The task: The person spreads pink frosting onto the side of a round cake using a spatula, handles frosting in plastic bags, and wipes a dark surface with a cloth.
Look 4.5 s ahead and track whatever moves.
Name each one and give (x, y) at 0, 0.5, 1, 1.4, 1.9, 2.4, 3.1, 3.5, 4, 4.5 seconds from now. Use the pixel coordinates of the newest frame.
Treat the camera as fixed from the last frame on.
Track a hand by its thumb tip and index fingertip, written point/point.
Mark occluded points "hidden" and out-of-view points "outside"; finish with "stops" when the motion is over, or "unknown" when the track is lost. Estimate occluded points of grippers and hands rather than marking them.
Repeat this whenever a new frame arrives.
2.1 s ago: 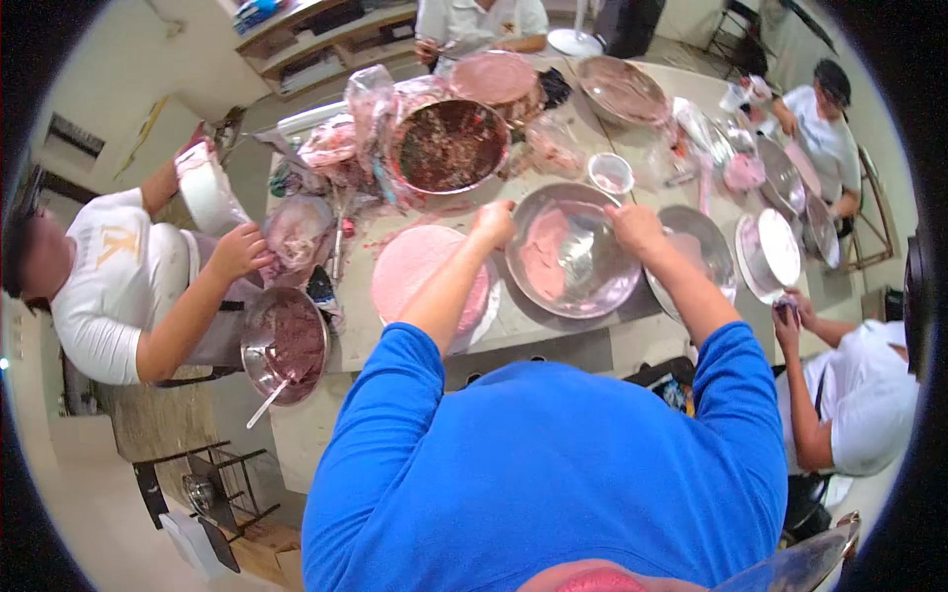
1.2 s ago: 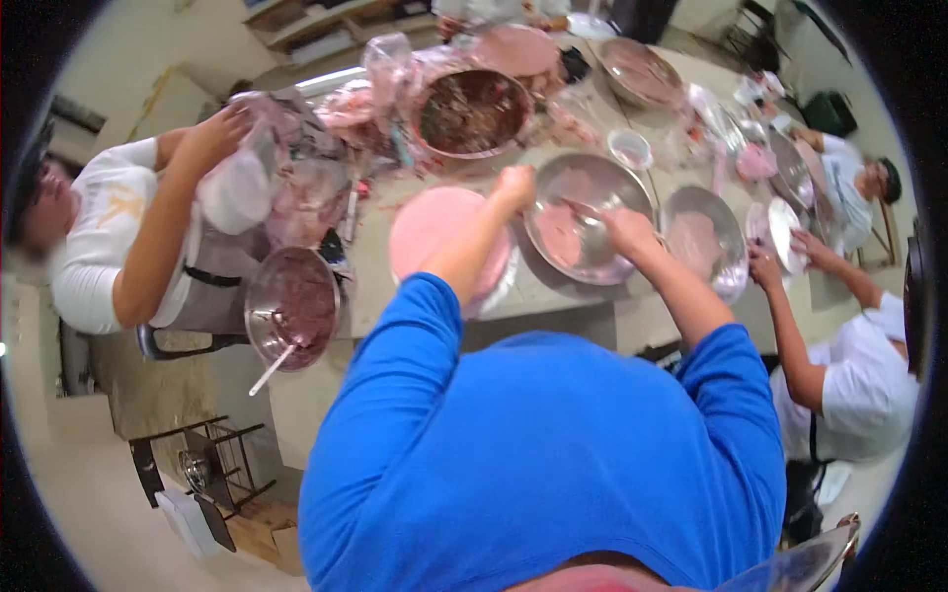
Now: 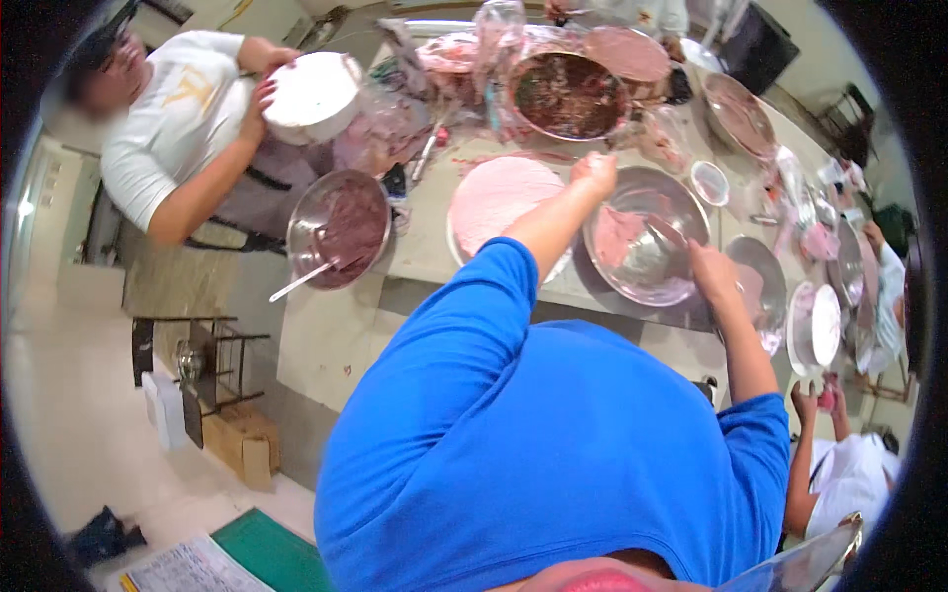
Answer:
steel bowl of pink frosting: (647, 237) (651, 236) (643, 236) (620, 243) (644, 240) stops
white-handled spatula: (671, 237) (672, 247) (673, 244) (663, 248) (668, 266) (665, 249) (666, 271) (671, 276) (681, 289) (681, 289)
left hand: (606, 172)/(608, 161) (616, 247)/(620, 239) (607, 263)/(613, 241) (558, 278)/(562, 256) (582, 287)/(587, 256) (594, 278)/(600, 266) (593, 260)/(594, 253) (518, 145)/(514, 138) (509, 157)/(506, 150) (499, 131)/(493, 121)
right hand: (697, 247)/(700, 251) (696, 261)/(699, 257) (695, 266)/(693, 252) (685, 268)/(681, 255) (689, 284)/(687, 281) (682, 270)/(682, 271) (674, 287)/(675, 284) (682, 300)/(680, 284) (663, 313)/(665, 291) (662, 293)/(653, 268)

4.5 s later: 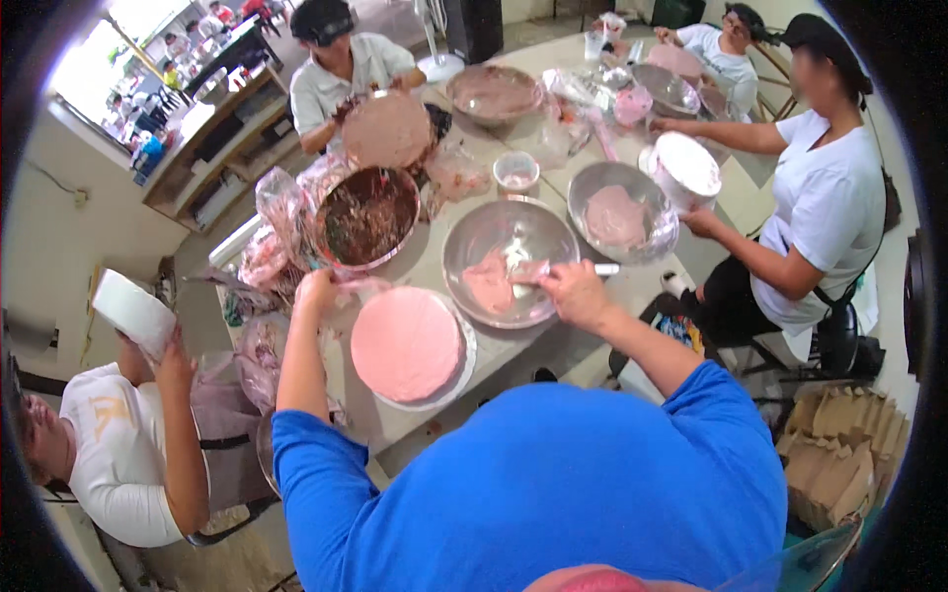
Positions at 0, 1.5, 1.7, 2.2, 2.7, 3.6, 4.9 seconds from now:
pink frosting-smeared plastic bag: (350, 289) (486, 240) (492, 226) (524, 281) (515, 311) (532, 303) (517, 264)
left hand: (343, 289)/(333, 284) (473, 226)/(467, 226) (483, 210)/(474, 213) (516, 244)/(496, 244) (507, 334)/(486, 311) (533, 324)/(527, 305) (482, 278)/(477, 276)
right hand: (554, 290)/(530, 281) (514, 253)/(504, 249) (520, 247)/(506, 231) (532, 244)/(523, 239) (532, 259)/(528, 257) (548, 250)/(542, 247) (550, 248)/(543, 246)

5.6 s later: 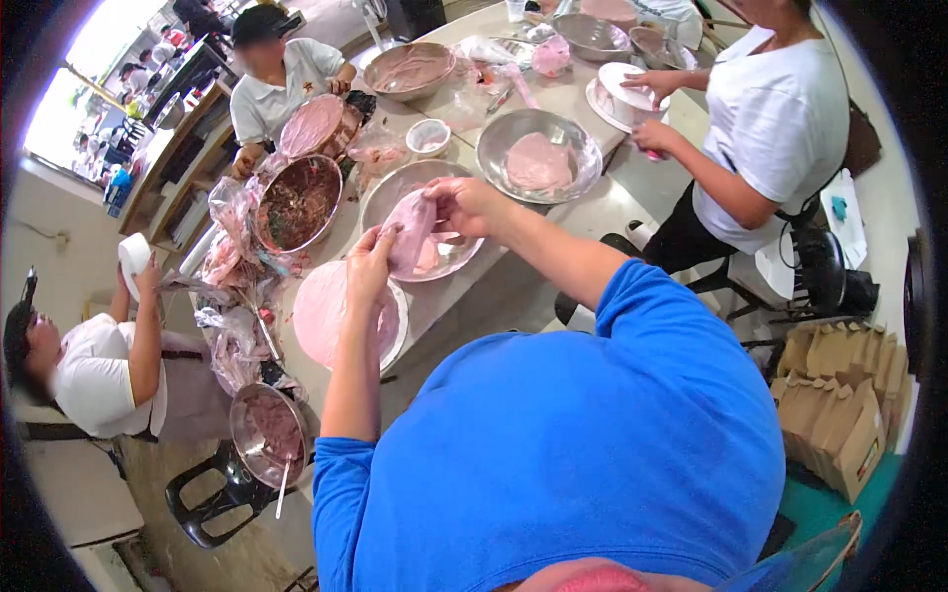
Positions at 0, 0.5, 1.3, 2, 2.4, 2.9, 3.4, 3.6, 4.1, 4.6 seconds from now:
pink frosting-smeared plastic bag: (410, 231) (406, 241) (411, 236) (408, 242) (423, 233) (423, 237) (420, 246) (419, 246) (424, 237) (390, 246)
left hand: (394, 228)/(399, 229) (366, 222)/(375, 216) (401, 226)/(403, 220) (373, 218)/(378, 212) (414, 226)/(410, 221) (401, 221)/(397, 215) (395, 224)/(402, 218) (386, 221)/(401, 216) (415, 228)/(409, 217) (368, 220)/(370, 210)
right hand: (426, 192)/(420, 190) (421, 207)/(413, 211) (423, 194)/(415, 193) (413, 222)/(412, 220) (430, 195)/(422, 193) (426, 225)/(426, 219) (425, 229)/(419, 224) (423, 231)/(417, 227) (429, 203)/(418, 195) (422, 245)/(411, 232)

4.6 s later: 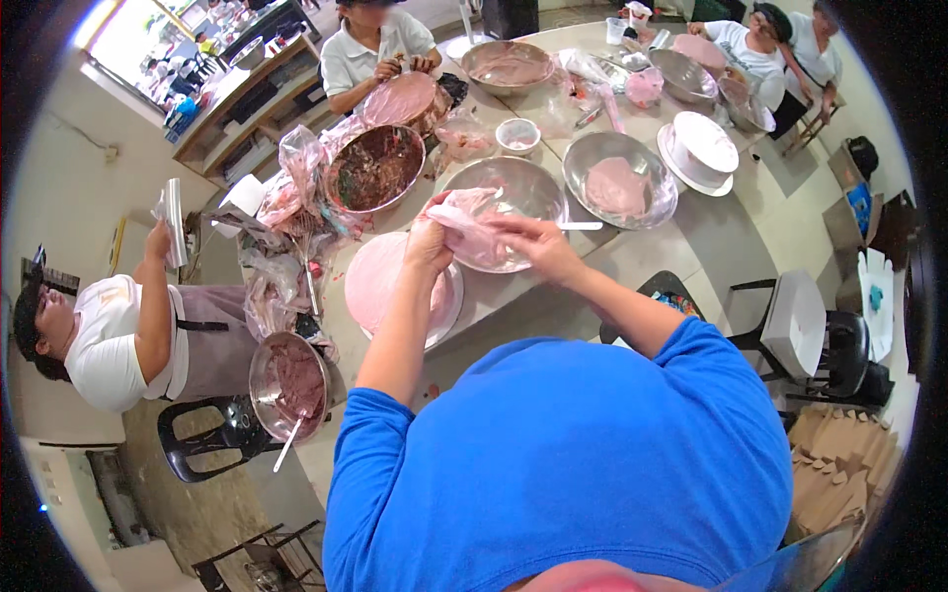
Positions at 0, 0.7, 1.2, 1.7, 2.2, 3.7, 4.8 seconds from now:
pink frosting-smeared plastic bag: (468, 231) (486, 228) (485, 225) (483, 224) (507, 215) (510, 219) (507, 211)
left hand: (451, 200)/(453, 191) (486, 205)/(482, 197) (483, 202)/(481, 194) (471, 192)/(475, 192) (498, 198)/(498, 194) (501, 209)/(500, 196) (495, 207)/(491, 199)
right hand: (503, 237)/(494, 222) (515, 205)/(507, 199) (517, 197)/(509, 195) (507, 204)/(507, 198) (522, 185)/(511, 180) (526, 198)/(520, 191) (528, 183)/(524, 175)

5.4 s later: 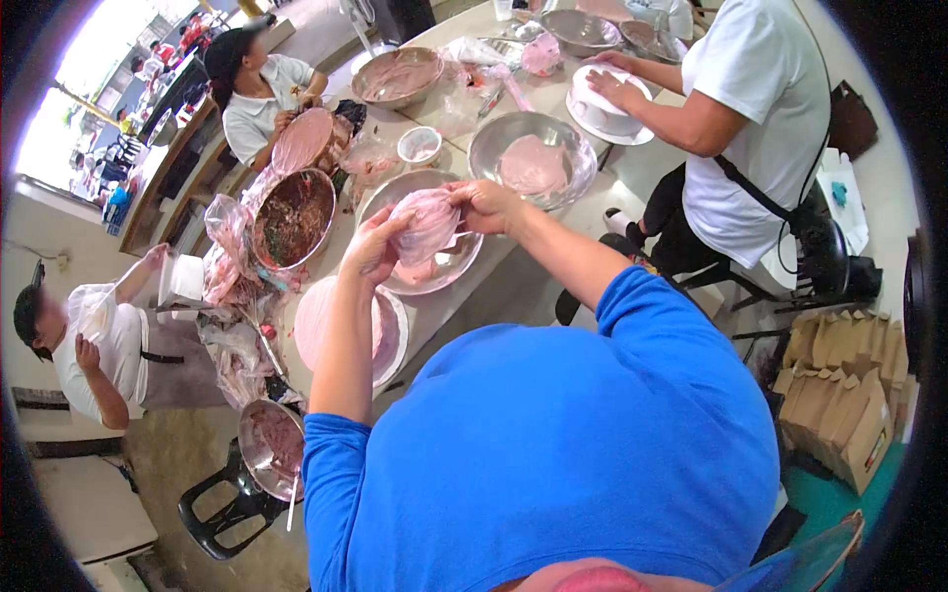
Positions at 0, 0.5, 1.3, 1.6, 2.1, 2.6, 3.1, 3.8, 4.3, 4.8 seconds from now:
steel bowl of pink frosting: (421, 232) (421, 232) (421, 232) (421, 232) (421, 232) (421, 232) (426, 231) (416, 202) (443, 241) (442, 247)
pink frosting-smeared plastic bag: (424, 225) (425, 228) (407, 227) (422, 219) (391, 195) (318, 195) (275, 228) (267, 241) (311, 224) (337, 232)
left hand: (407, 214)/(411, 204) (418, 214)/(411, 207) (391, 225)/(375, 200) (401, 231)/(409, 204) (380, 202)/(381, 173) (302, 207)/(300, 173) (269, 234)/(262, 203) (263, 245)/(256, 212) (301, 222)/(301, 202) (326, 228)/(330, 212)
right hand: (446, 200)/(430, 194) (425, 212)/(422, 199) (420, 210)/(403, 188) (420, 192)/(411, 174) (396, 193)/(392, 190) (413, 199)/(406, 190) (468, 284)/(469, 272) (457, 237)/(454, 233) (498, 283)/(501, 275) (500, 293)/(502, 283)

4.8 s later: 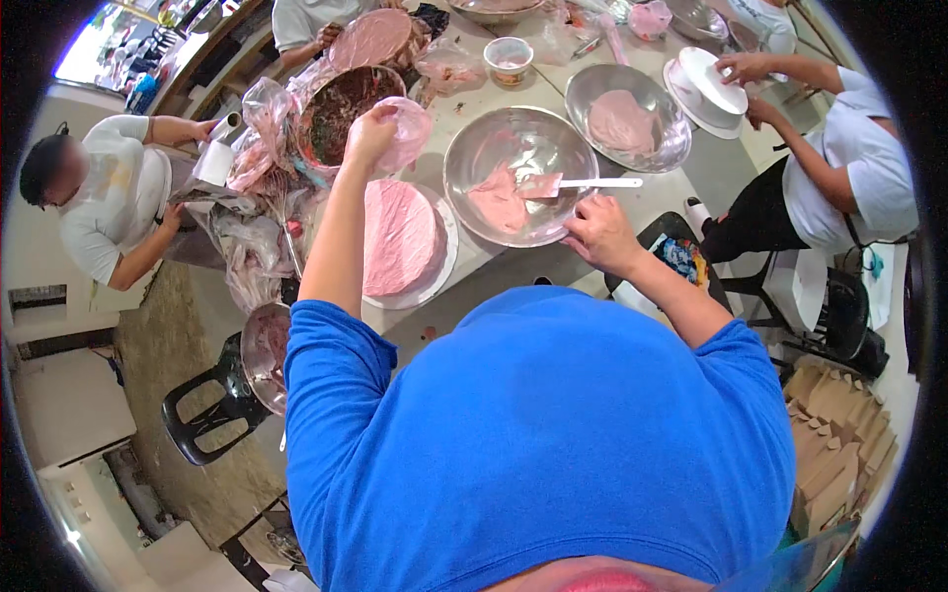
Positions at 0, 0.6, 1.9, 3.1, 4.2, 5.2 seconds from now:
white-handled spatula: (575, 184) (569, 184) (559, 161) (564, 168) stops
pink frosting-smeared plastic bag: (401, 133) (420, 144) (445, 122) stops
black cloth with colorful patterned side: (680, 260) (680, 260) (680, 260) (680, 260) (718, 266) (680, 184)
left hand: (389, 127)/(396, 111) (413, 135)/(415, 123) (450, 110)/(434, 97) (444, 184)/(453, 187) (539, 174)/(554, 183) (466, 151)/(522, 152)
right hand: (570, 241)/(575, 231) (577, 188)/(578, 188) (578, 168)/(581, 169) (690, 248)/(681, 245) (739, 278)/(733, 265) (738, 190)/(723, 163)

